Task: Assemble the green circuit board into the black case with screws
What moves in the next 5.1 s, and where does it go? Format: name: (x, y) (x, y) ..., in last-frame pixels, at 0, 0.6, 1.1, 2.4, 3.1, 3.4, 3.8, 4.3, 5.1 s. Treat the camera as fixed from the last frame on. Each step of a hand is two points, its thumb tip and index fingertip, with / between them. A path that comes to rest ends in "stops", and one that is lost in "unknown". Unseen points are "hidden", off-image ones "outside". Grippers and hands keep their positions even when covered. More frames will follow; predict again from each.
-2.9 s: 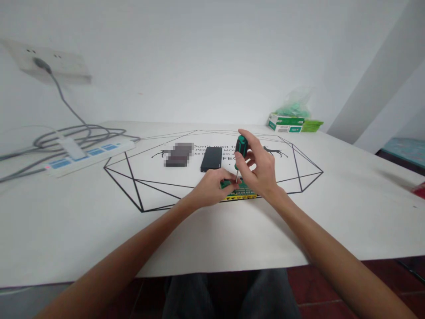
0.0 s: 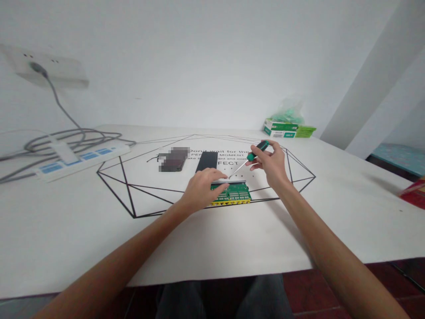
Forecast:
left hand: (227, 184)/(227, 179) (227, 182)/(227, 186) (227, 182)/(227, 186) (236, 205)/(235, 190) (237, 204)/(237, 189) (236, 204)/(238, 189) (236, 205)/(238, 190) (234, 209)/(238, 189) (233, 207)/(237, 187)
right hand: (251, 145)/(262, 143) (250, 145)/(260, 141) (248, 146)/(260, 138) (248, 151)/(257, 133) (248, 151)/(252, 133) (246, 151)/(248, 134) (245, 153)/(248, 134) (250, 154)/(251, 131) (245, 155)/(250, 134)

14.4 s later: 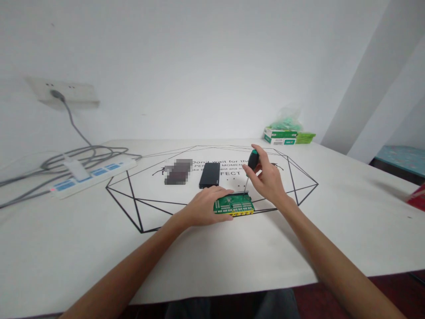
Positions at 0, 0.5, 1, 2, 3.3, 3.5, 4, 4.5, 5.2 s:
green and black screwdriver: (252, 163) (249, 160) (253, 161) (264, 156) (268, 158) (261, 161) (254, 168) (257, 167) (262, 163)
left hand: (232, 219)/(235, 194) (233, 216)/(234, 190) (232, 214)/(233, 187) (232, 214)/(233, 187) (233, 194)/(234, 184) (233, 194)/(235, 184) (234, 197)/(234, 199) (228, 192)/(228, 195) (227, 193)/(225, 197)
right hand: (246, 167)/(252, 146) (246, 166)/(249, 145) (246, 166)/(251, 147) (260, 158)/(266, 142) (261, 157)/(273, 148) (255, 159)/(266, 151) (250, 165)/(259, 157) (253, 165)/(261, 158) (257, 162)/(267, 153)

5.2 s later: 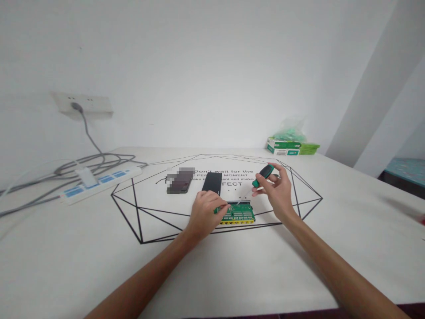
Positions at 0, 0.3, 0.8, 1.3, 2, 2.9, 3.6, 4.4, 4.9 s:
green and black screwdriver: (263, 175) (256, 178) (256, 179) (258, 179) (257, 173) (226, 171) (219, 169) (223, 171) (218, 173)
left hand: (229, 204)/(227, 209) (230, 209)/(227, 215) (230, 210)/(229, 215) (231, 210)/(229, 214) (236, 211)/(230, 194) (217, 207)/(218, 203) (217, 204)/(220, 202) (220, 200)/(223, 202) (221, 199)/(223, 200)
right hand: (258, 175)/(268, 165) (249, 182)/(262, 165) (248, 186)/(262, 166) (249, 186)/(264, 166) (248, 177)/(262, 159) (221, 177)/(225, 158) (213, 170)/(214, 161) (219, 177)/(216, 155) (213, 180)/(213, 157)

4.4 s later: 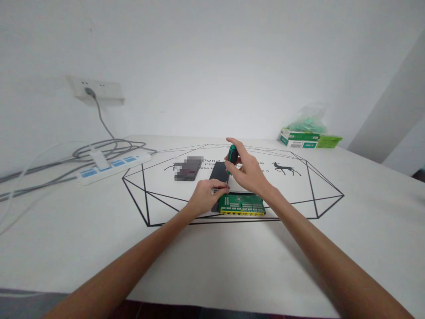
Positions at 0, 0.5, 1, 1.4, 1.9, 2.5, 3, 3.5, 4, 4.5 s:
right hand: (228, 164)/(225, 141) (221, 167)/(223, 143) (224, 166)/(225, 142) (222, 166)/(224, 144) (225, 166)/(226, 142) (219, 167)/(223, 145) (226, 166)/(223, 142) (227, 166)/(227, 141) (226, 168)/(226, 140) (223, 167)/(224, 146)

